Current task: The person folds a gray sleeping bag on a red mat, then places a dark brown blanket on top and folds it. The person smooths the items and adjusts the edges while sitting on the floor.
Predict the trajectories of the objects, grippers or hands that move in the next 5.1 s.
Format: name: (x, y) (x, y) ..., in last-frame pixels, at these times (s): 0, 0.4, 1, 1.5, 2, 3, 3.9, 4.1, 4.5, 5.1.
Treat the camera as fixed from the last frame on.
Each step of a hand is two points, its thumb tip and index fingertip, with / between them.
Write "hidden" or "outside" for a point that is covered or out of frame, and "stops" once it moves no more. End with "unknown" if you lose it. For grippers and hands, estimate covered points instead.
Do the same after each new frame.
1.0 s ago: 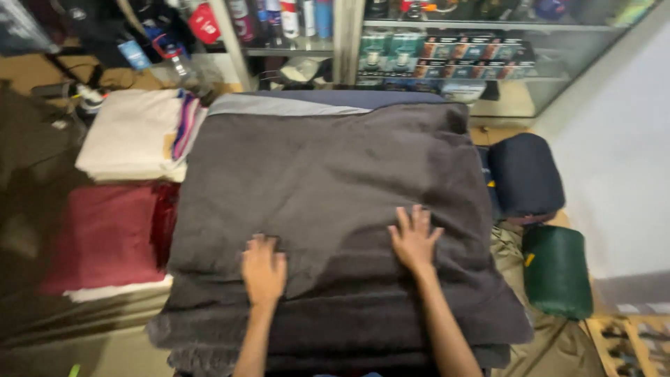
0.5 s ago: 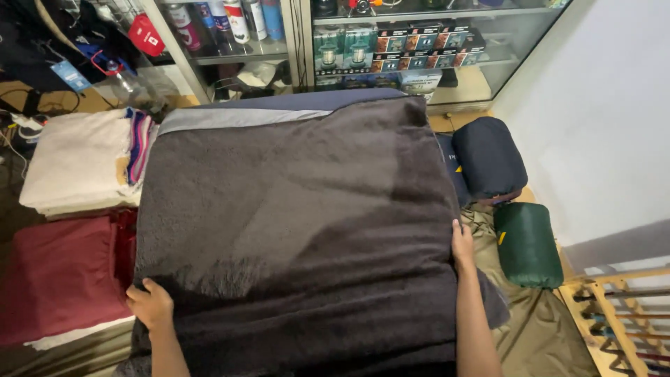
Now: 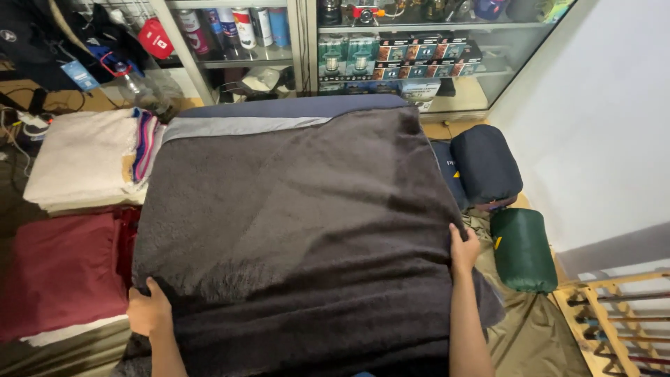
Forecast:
dark brown fleece blanket with gray underlayer: (301, 243) (302, 261) (304, 272) (305, 267) (307, 270) (301, 282) (311, 306) (311, 298) (313, 298) (305, 291)
left hand: (146, 279)/(137, 293) (109, 302)/(113, 294) (150, 318)/(132, 313) (296, 278)/(290, 263) (198, 270)/(183, 263) (127, 279)/(127, 290) (246, 278)/(247, 271) (284, 284)/(276, 270) (234, 268)/(230, 262) (164, 270)/(136, 272)
right hand: (453, 224)/(454, 232) (509, 233)/(500, 233) (438, 254)/(446, 244) (328, 263)/(331, 248) (430, 233)/(438, 224) (465, 236)/(459, 233) (371, 259)/(367, 249) (331, 286)/(330, 262) (417, 245)/(422, 236) (456, 239)/(463, 223)

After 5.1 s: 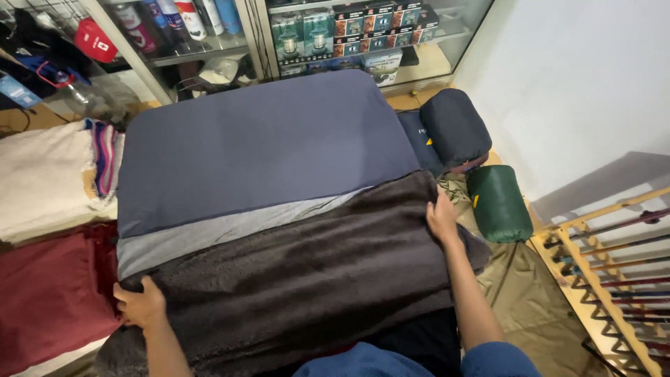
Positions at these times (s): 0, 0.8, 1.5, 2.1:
dark brown fleece blanket with gray underlayer: (293, 274) (290, 289) (306, 307) (309, 311)
left hand: (146, 279)/(116, 285) (104, 296)/(104, 290) (155, 339)/(150, 312) (145, 374)/(151, 323)
right hand: (431, 201)/(436, 185) (442, 194)/(441, 192) (454, 242)/(443, 230) (455, 259)/(420, 230)

